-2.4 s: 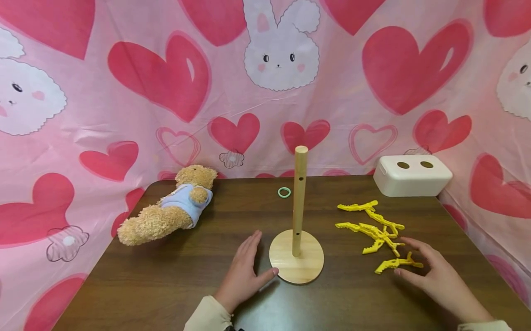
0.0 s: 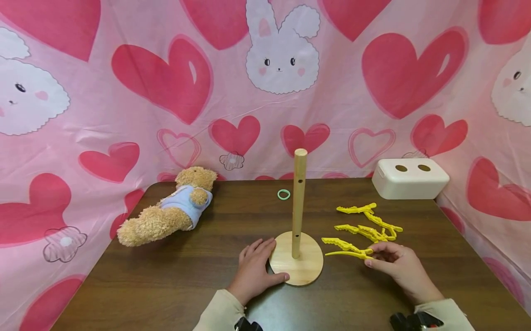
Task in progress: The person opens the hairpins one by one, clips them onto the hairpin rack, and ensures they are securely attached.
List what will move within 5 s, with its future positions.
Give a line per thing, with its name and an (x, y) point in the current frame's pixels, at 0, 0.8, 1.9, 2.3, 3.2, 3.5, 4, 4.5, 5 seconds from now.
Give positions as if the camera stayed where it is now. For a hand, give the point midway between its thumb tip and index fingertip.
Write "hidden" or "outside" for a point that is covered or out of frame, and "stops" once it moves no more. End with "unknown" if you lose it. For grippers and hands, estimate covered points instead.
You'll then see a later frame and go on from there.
yellow hairpin: (349, 249) (322, 246) (300, 246) stops
right hand: (369, 259) (340, 254) (317, 252) (317, 252) (352, 247) (373, 246) (399, 243) (400, 248) (397, 244)

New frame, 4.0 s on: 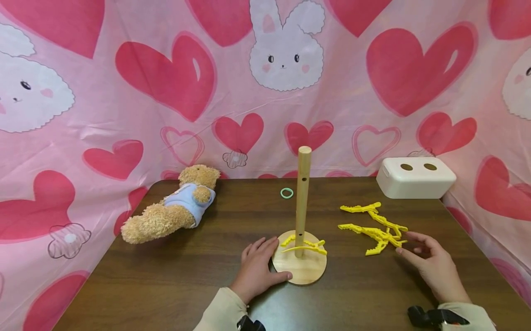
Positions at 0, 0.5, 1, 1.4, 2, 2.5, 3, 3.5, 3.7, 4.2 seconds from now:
yellow hairpin: (385, 236) (385, 236) (384, 234) (361, 234) (337, 241) (326, 239) (311, 236) (305, 237) stops
right hand: (404, 243) (405, 248) (402, 244) (381, 246) (356, 252) (343, 249) (329, 245) (322, 243) stops

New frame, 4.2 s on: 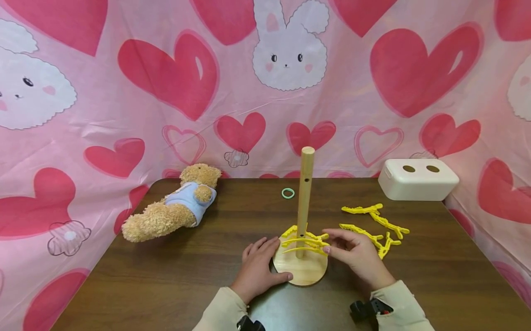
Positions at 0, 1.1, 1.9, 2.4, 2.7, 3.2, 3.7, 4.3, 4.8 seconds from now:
yellow hairpin: (390, 225) (390, 225) (390, 225) (390, 225) (387, 230) (396, 232) (400, 223) (377, 219) (377, 222)
right hand: (324, 241) (359, 228) (409, 228) (411, 232) (409, 233) (414, 241) (422, 225) (393, 219) (390, 224)

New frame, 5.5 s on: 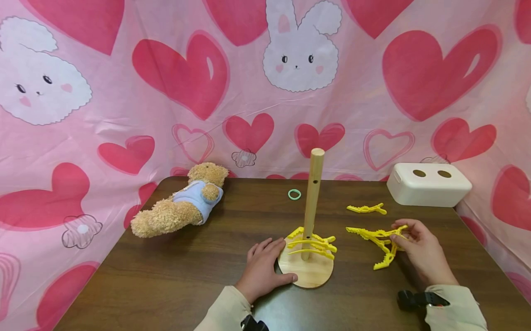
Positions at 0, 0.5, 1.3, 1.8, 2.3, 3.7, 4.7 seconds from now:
yellow hairpin: (384, 234) (380, 229) (356, 222) (348, 222) (336, 230) (315, 233) (317, 235)
right hand: (396, 230) (393, 227) (370, 237) (369, 248) (357, 259) (334, 254) (331, 246)

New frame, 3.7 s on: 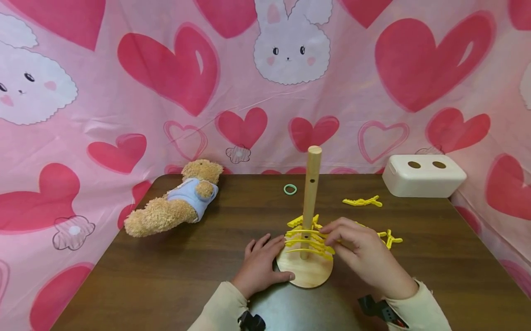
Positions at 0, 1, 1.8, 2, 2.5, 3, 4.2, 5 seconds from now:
right hand: (328, 248) (326, 240) (322, 240) (323, 240) (324, 240) (327, 238) (328, 234) (342, 229)

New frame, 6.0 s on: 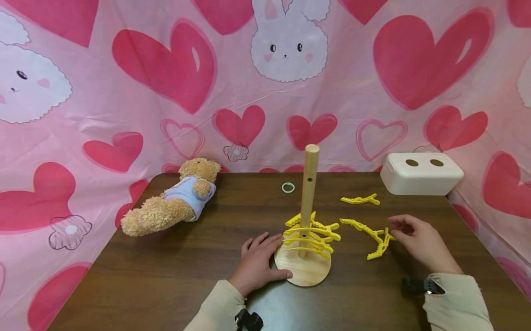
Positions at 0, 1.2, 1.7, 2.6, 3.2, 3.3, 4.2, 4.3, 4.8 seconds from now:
yellow hairpin: (382, 246) (377, 236) (377, 235) (365, 208) (344, 214) (341, 214) (316, 215) (313, 215) (311, 217)
right hand: (393, 228) (400, 232) (395, 236) (386, 217) (366, 221) (362, 222) (334, 222) stops

